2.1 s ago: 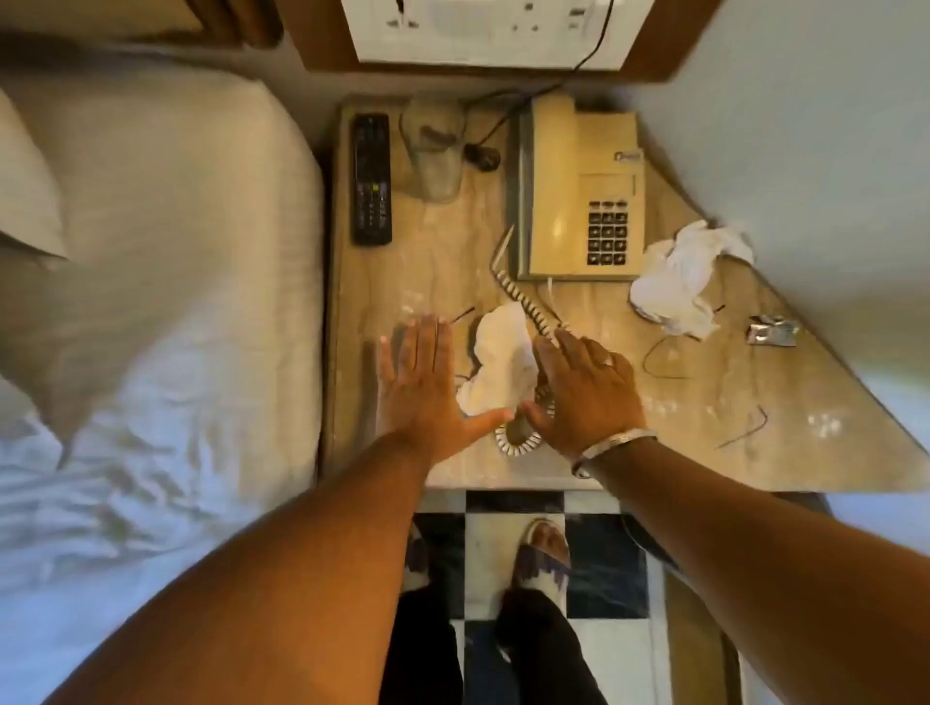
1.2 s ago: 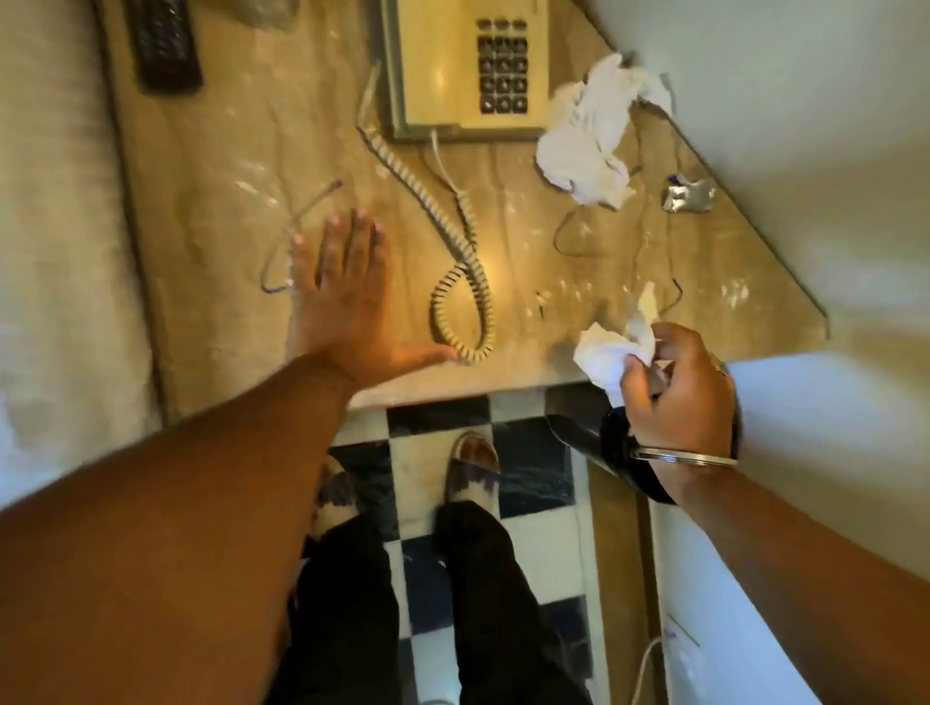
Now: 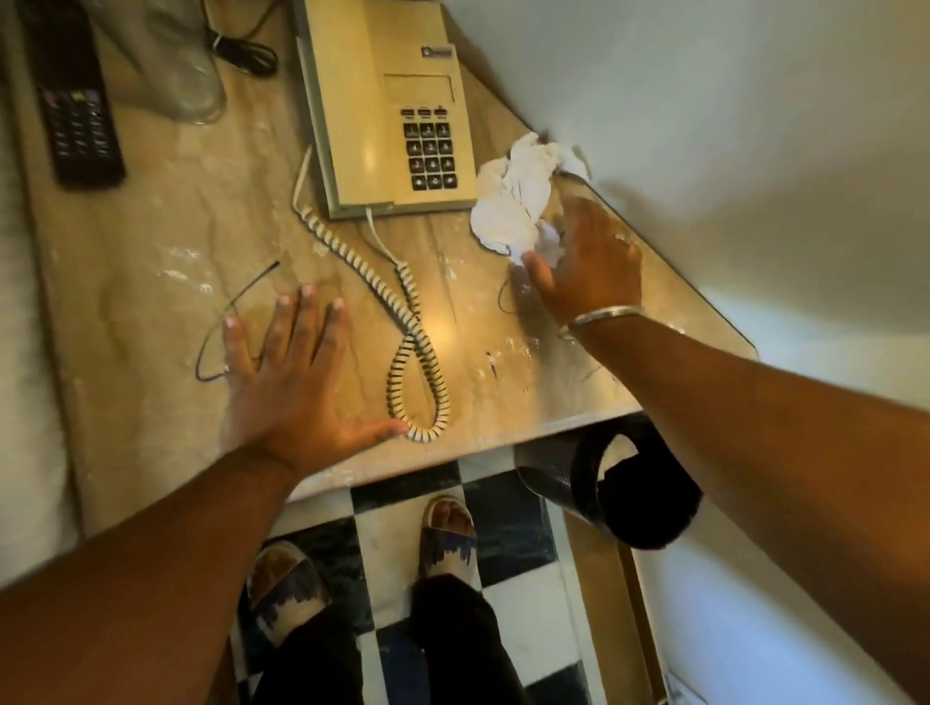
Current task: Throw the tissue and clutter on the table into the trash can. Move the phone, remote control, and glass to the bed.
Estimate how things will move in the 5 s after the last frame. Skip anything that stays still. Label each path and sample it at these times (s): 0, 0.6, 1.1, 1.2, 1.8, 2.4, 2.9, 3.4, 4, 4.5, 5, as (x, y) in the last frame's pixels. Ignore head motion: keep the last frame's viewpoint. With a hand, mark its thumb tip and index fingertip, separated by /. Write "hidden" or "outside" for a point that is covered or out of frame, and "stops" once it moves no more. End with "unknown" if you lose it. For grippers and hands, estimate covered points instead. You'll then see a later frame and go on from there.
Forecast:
large crumpled white tissue: (517, 196) (619, 281) (652, 429) (643, 434) hidden hidden hidden hidden hidden hidden hidden
silver foil wrapper: (623, 252) (623, 252) (623, 252) (623, 252) (623, 252) (732, 360) hidden hidden hidden hidden hidden
beige corded telephone: (387, 102) (387, 102) (387, 102) (387, 102) (387, 102) (387, 102) (387, 102) (387, 102) (396, 103) (402, 179) outside
left hand: (402, 424)/(331, 304) (564, 382)/(513, 258) (568, 392)/(514, 267) (570, 392)/(514, 269) (578, 389)/(515, 265) (569, 389)/(510, 271) (568, 392)/(514, 269) (566, 388)/(504, 257) (377, 83)/(306, 83) (367, 154)/(324, 166) outside
right hand: (521, 253)/(565, 200) (655, 326)/(653, 314) (645, 473)/(652, 470) (624, 497)/(645, 490) (704, 328)/(726, 307) (731, 365)/(749, 329) (631, 483)/(643, 458) (646, 387)/(671, 348) (425, 98)/(473, 87) (428, 150)/(450, 196) outside

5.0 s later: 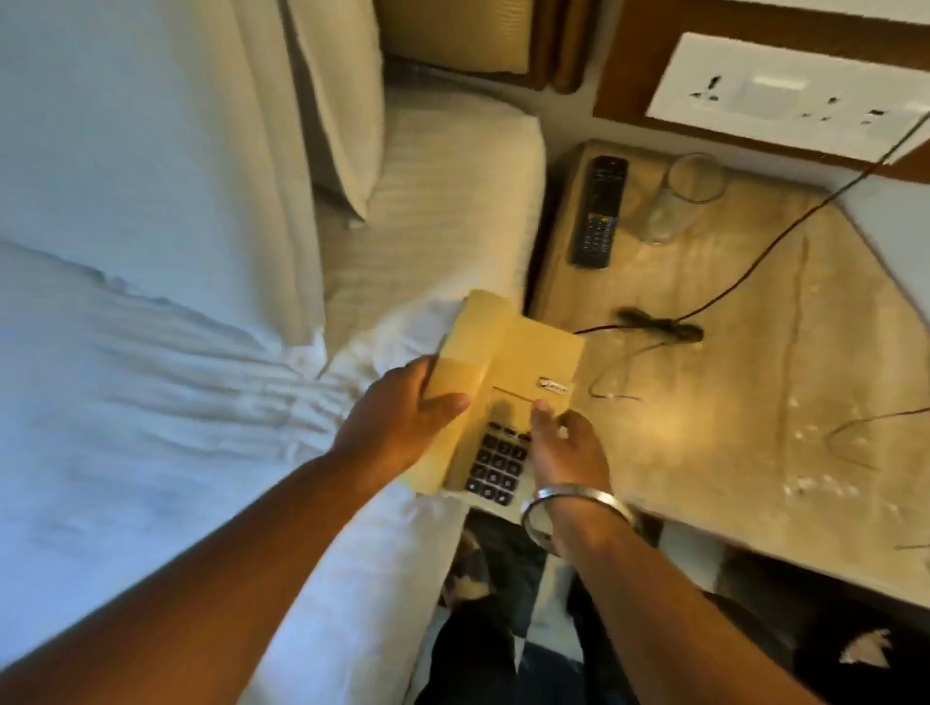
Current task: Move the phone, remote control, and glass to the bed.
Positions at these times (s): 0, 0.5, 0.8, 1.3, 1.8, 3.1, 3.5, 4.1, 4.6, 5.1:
beige corded telephone: (497, 407) (339, 416) (339, 419) (371, 400) stops
clear drinking glass: (683, 198) (683, 198) (683, 198) (681, 192) (679, 186) (431, 127) stops
black remote control: (599, 212) (599, 212) (599, 212) (599, 212) (599, 212) (599, 212) (573, 212) (528, 212) (397, 248) (395, 258)
left hand: (473, 398)/(448, 372) (287, 407)/(298, 391) (301, 407)/(299, 384) (604, 188)/(588, 164) (593, 236)/(585, 182) (482, 239)/(455, 216) unknown
right hand: (541, 395)/(541, 413) (370, 414)/(384, 425) (389, 409)/(401, 406) (718, 140)/(714, 133) (660, 226)/(691, 168) (519, 162)/(554, 126) unknown

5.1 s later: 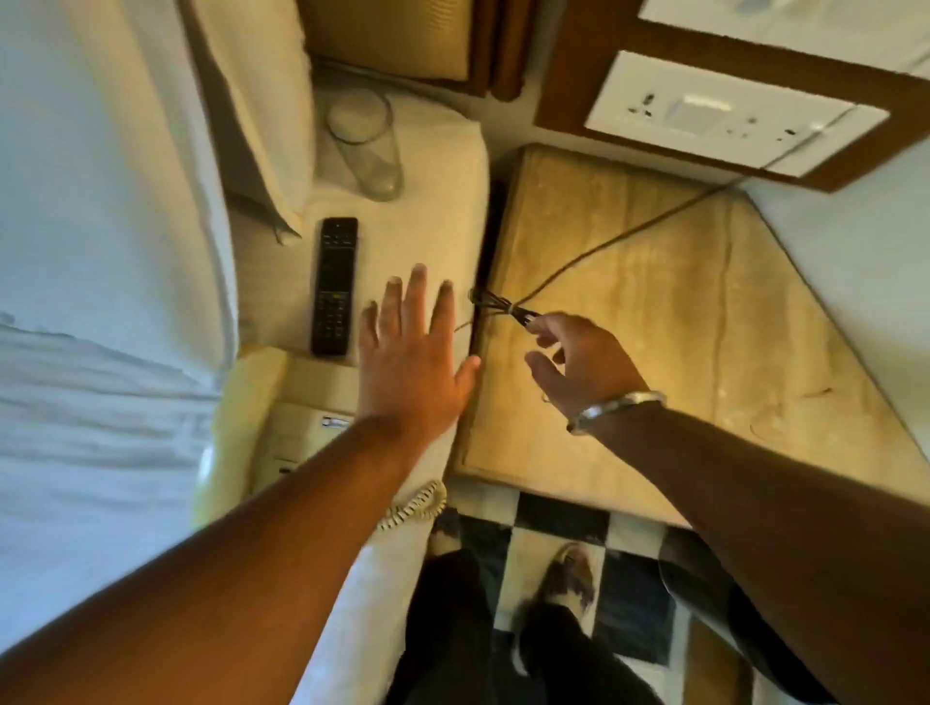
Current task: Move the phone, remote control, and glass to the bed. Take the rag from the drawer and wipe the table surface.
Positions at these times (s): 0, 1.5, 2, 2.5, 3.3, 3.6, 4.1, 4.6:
wooden drawer: hidden (574, 529) (578, 556) stops
yellow-green rag: hidden (591, 536) (591, 536) (571, 527) (853, 494) outside (927, 502) (817, 515)
left hand: (473, 353)/(440, 281) (585, 473)/(579, 404) (584, 473)/(577, 404) (581, 471)/(577, 404) (659, 441)/(656, 374) (673, 413)/(667, 348) (666, 413)/(663, 351) (654, 405)/(660, 349)
right hand: (526, 354)/(526, 329) (558, 606)/(567, 559) (579, 543)/(579, 526) (574, 519)/(561, 508) (848, 544)/(867, 485) (894, 482)/outside (889, 517)/outside (779, 557)/(808, 507)

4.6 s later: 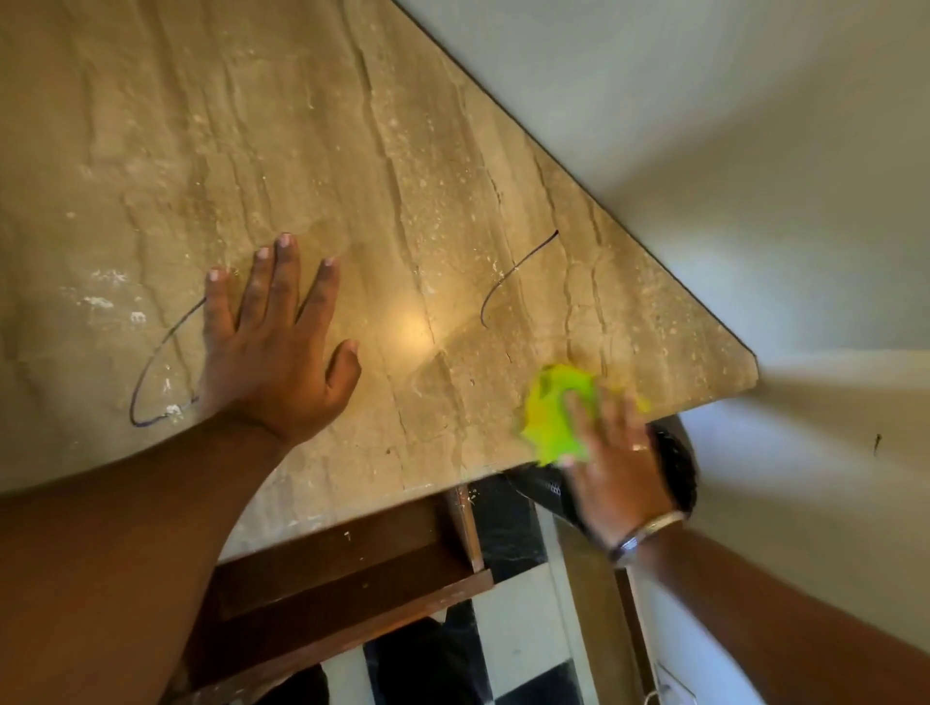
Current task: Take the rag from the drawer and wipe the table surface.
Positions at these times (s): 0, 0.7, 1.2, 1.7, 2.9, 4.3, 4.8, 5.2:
yellow-green rag: (567, 413) (616, 264) (556, 259) (635, 281) (498, 373) (321, 97) (428, 433) (298, 216)
left hand: (345, 343)/(320, 256) (345, 342)/(323, 258) (347, 343)/(325, 259) (348, 340)/(323, 258) (222, 419)/(159, 338) (228, 429)/(149, 341) stops
right hand: (569, 455)/(577, 385) (598, 298)/(626, 247) (538, 298)/(557, 236) (616, 313)/(649, 264) (513, 405)/(500, 333) (365, 142)/(368, 84) (491, 470)/(452, 409) (356, 282)/(336, 204)

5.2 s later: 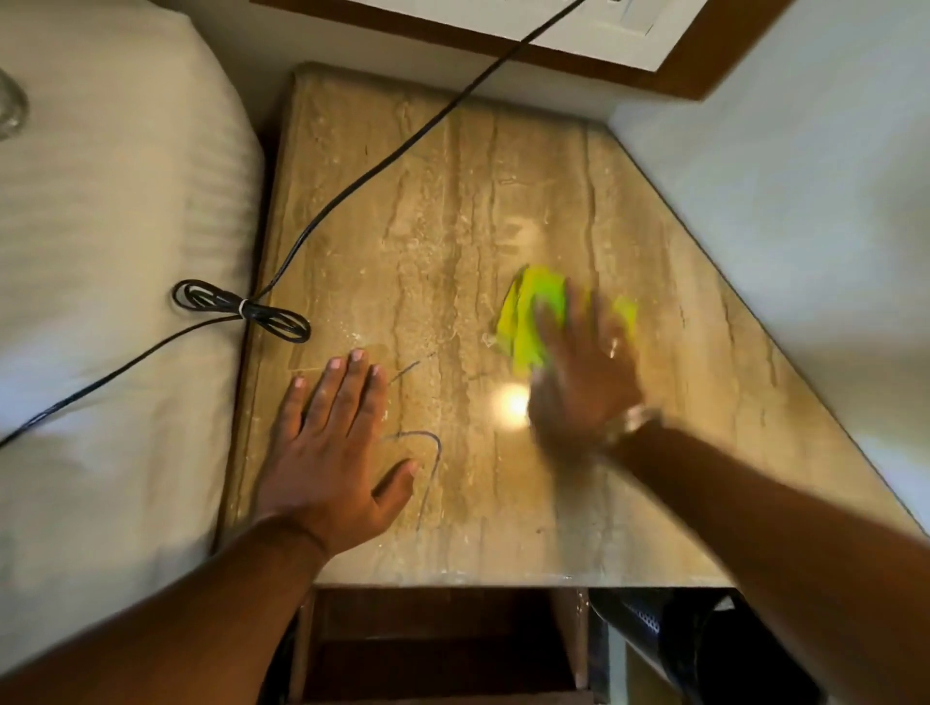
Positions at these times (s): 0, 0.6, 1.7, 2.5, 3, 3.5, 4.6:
yellow-green rag: (549, 320) (486, 241) (367, 164) (406, 360) (397, 458) (409, 550) (442, 551)
left hand: (405, 464)/(370, 374) (400, 465)/(354, 372) (441, 157)/(394, 97) (463, 399)/(464, 338) (455, 510)/(456, 432) (465, 621)/(471, 531) (489, 624)/(497, 528)
right hand: (540, 370)/(542, 303) (461, 280)/(492, 215) (563, 368)/(616, 330) (565, 368)/(617, 327) (565, 366)/(619, 321) (567, 366)/(619, 322) (584, 367)/(619, 323)

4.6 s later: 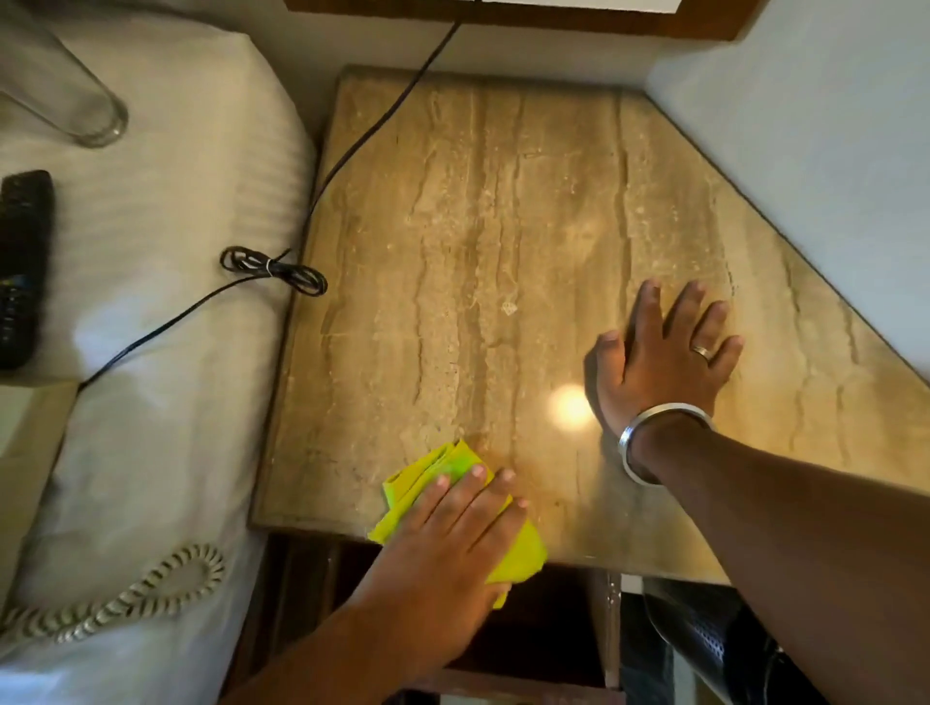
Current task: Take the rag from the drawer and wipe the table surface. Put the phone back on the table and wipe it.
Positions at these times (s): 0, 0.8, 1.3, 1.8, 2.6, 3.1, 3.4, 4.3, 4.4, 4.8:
beige corded telephone: (26, 465) (26, 465) (26, 465) (26, 465) (26, 465) (26, 465) (26, 465) (0, 514) (13, 508) (417, 398)
yellow-green rag: (458, 516) (458, 490) (474, 497) (461, 413) (433, 226) (611, 285) (626, 298) (649, 305) stops
left hand: (503, 594)/(515, 498) (519, 527)/(497, 448) (545, 546)/(527, 457) (522, 466)/(522, 383) (464, 247)/(420, 194) (634, 352)/(637, 275) (475, 355)/(495, 292) outside outside (333, 355)/(292, 310)
right hand: (614, 335)/(656, 290) (614, 337)/(652, 287) (615, 338)/(653, 289) (616, 340)/(654, 290) (620, 341)/(654, 288) (654, 320)/(668, 265) (628, 352)/(639, 292) outside/(72, 463) (29, 499)/(92, 461) (461, 349)/(473, 327)

